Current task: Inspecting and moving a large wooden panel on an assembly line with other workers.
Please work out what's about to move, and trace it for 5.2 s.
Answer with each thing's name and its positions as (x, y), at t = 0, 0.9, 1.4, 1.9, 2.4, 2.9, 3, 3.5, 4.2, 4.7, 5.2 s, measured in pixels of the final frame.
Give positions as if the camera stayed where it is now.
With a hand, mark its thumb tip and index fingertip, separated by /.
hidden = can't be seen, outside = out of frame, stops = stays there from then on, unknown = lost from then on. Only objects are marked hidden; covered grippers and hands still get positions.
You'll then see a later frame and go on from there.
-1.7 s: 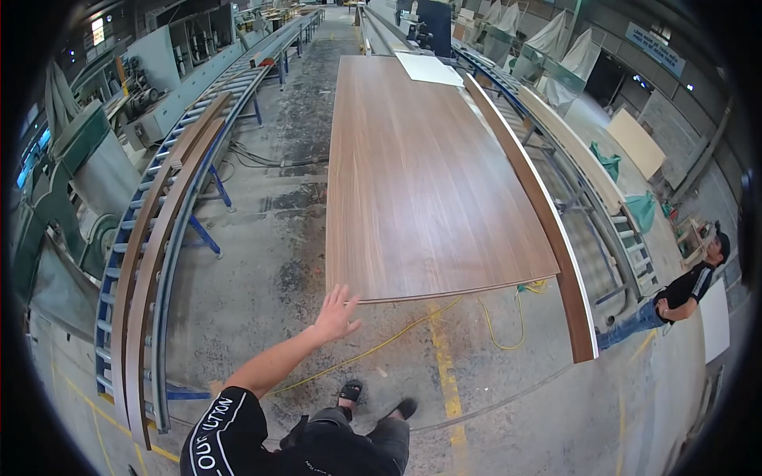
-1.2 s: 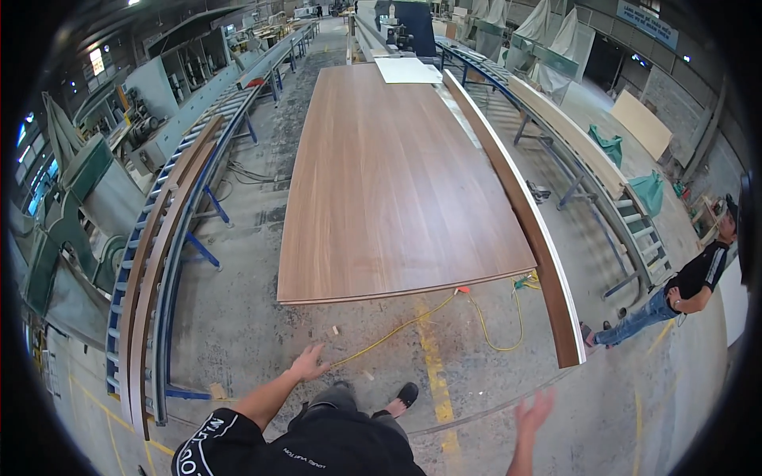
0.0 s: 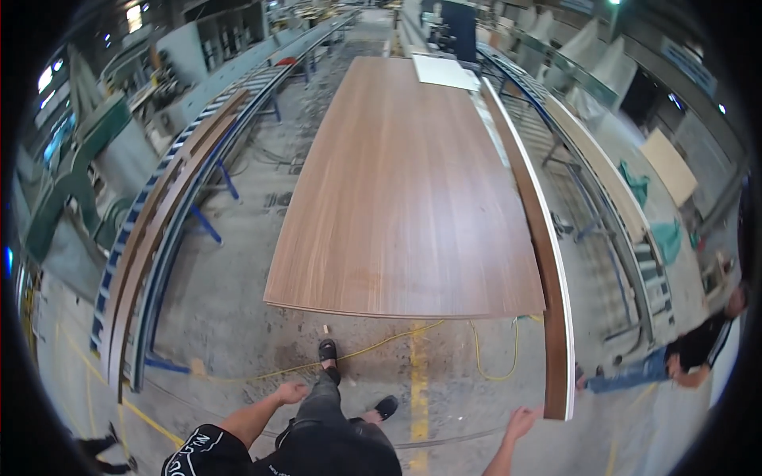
left hand: (303, 395)/(296, 387) (316, 445)/(306, 441) (315, 446)/(303, 437) (317, 447)/(308, 438) (311, 449)/(305, 436) (305, 443)/(308, 430) (302, 446)/(307, 436) (282, 433)/(286, 433) (265, 428)/(274, 429) (272, 403)/(278, 398) (268, 401)/(267, 398)
right hand: (509, 404)/(524, 400) (349, 458)/(373, 435) (367, 461)/(376, 435) (354, 462)/(375, 440) (354, 469)/(361, 449) (314, 462)/(321, 455) (303, 463)/(308, 456) (278, 444)/(283, 440) (285, 450)/(293, 447) (341, 454)/(348, 454) (519, 410)/(540, 408)

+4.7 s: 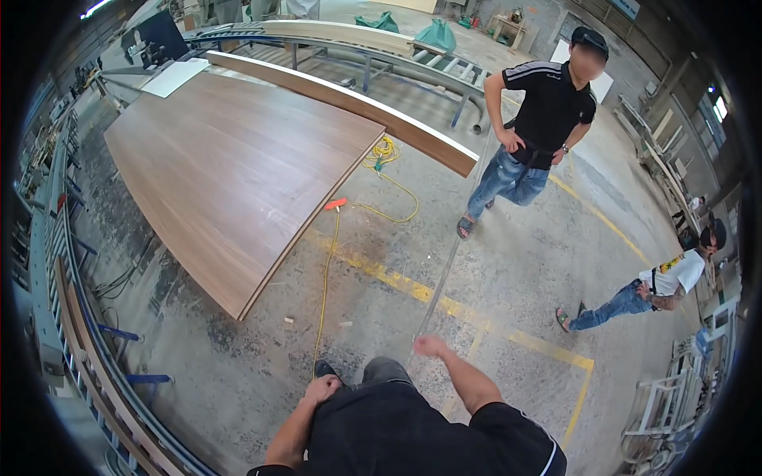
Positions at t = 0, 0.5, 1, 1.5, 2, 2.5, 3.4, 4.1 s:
left hand: (340, 381)/(337, 376) (336, 384)/(333, 386) (367, 382)/(365, 384) (376, 403)/(364, 407) (389, 406)/(369, 414) (388, 412)/(366, 414) (354, 400)/(349, 392) (179, 271)/(153, 252)
right hand: (416, 350)/(418, 346) (457, 193)/(467, 179) (450, 223)/(451, 211) (409, 305)/(409, 300) (405, 330)/(398, 323) (408, 358)/(396, 348) (396, 408)/(395, 405) (374, 377)/(376, 370)

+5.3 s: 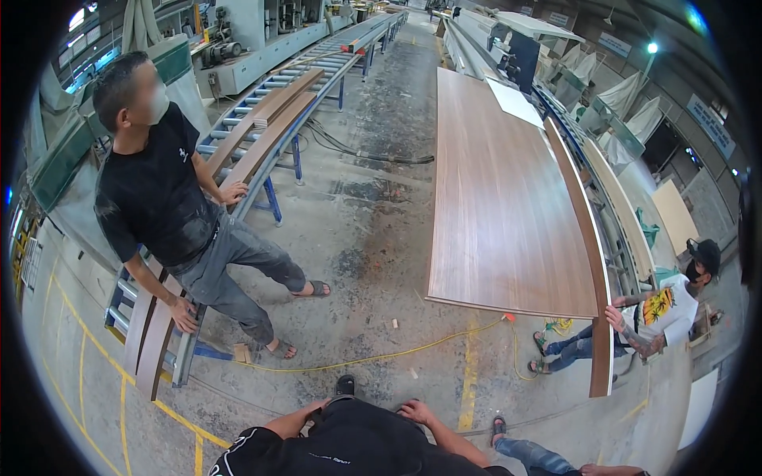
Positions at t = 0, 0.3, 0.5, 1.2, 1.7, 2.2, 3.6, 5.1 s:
left hand: (335, 410)/(344, 394) (331, 391)/(326, 391) (338, 382)/(335, 386) (333, 379)/(330, 385) (324, 385)/(320, 392) (359, 338)/(358, 314) (373, 348)/(369, 332) (309, 391)/(314, 381)
right hand: (397, 410)/(399, 404) (402, 415)/(405, 410) (394, 408)/(398, 405) (389, 413)/(393, 410) (492, 377)/(510, 377) (545, 373)/(548, 369) (410, 407)/(413, 400) (382, 408)/(385, 402)

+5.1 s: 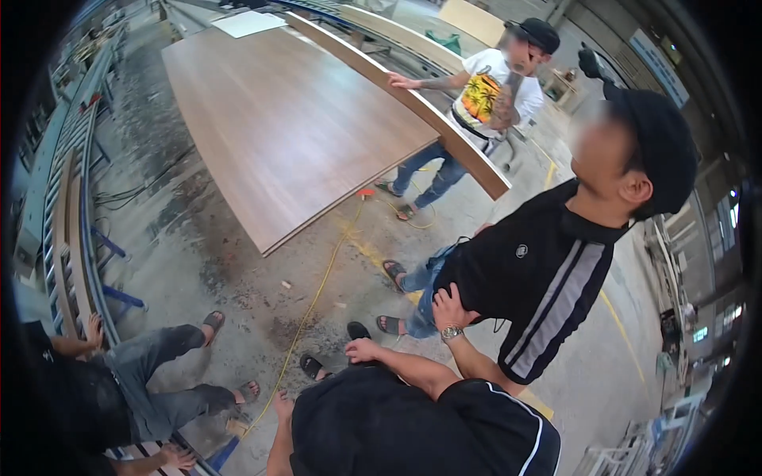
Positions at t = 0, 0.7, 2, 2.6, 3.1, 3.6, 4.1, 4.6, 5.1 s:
left hand: (292, 398)/(286, 388) (295, 387)/(293, 379) (308, 357)/(304, 360) (297, 366)/(299, 373) (298, 376)/(301, 377) (301, 369)/(301, 375) (300, 371)/(300, 377) (301, 370)/(301, 376) (304, 376)/(302, 384)

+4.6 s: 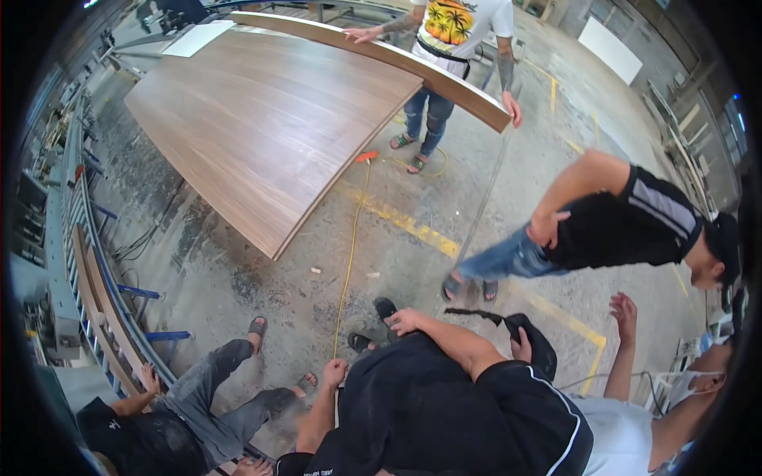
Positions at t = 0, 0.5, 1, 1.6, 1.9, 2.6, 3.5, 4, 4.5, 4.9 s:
large brown wood-grain panel: (262, 119) (262, 119) (262, 119) (262, 119) (259, 127) (263, 122) (254, 121) (248, 126) (240, 118) (250, 122)
left hand: (346, 361)/(348, 366) (351, 365)/(352, 373) (350, 368)/(349, 364) (284, 263)/(259, 264) (278, 248)/(267, 241) (283, 244)/(270, 240) (292, 244)/(272, 243) (297, 249)/(264, 251) (332, 279)/(331, 281) (376, 328)/(380, 330)
right hand: (395, 334)/(390, 322) (395, 332)/(394, 322) (388, 300)/(386, 291) (344, 199)/(335, 175) (338, 189)/(339, 170) (327, 169)/(335, 160) (329, 178)/(338, 165) (331, 185)/(337, 168) (342, 188)/(338, 169) (350, 191)/(335, 176)

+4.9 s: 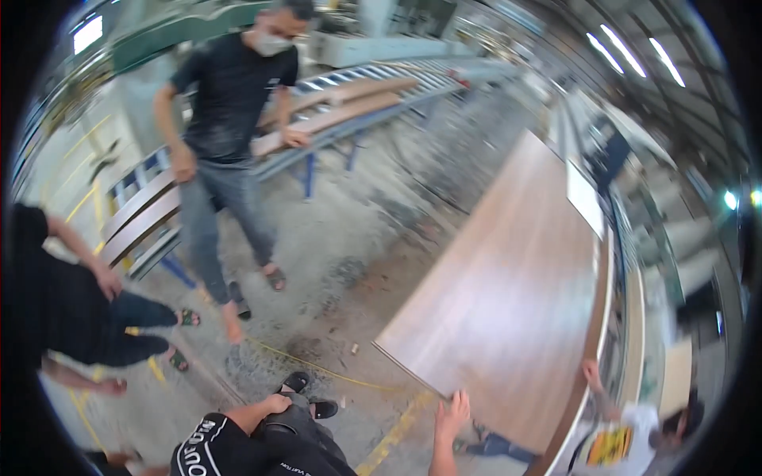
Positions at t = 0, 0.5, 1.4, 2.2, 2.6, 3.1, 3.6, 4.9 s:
left hand: (296, 402)/(293, 403) (336, 393)/(335, 393) (408, 346)/(405, 328) (407, 341)/(405, 324) (408, 340)/(405, 322) (405, 340)/(401, 322) stops

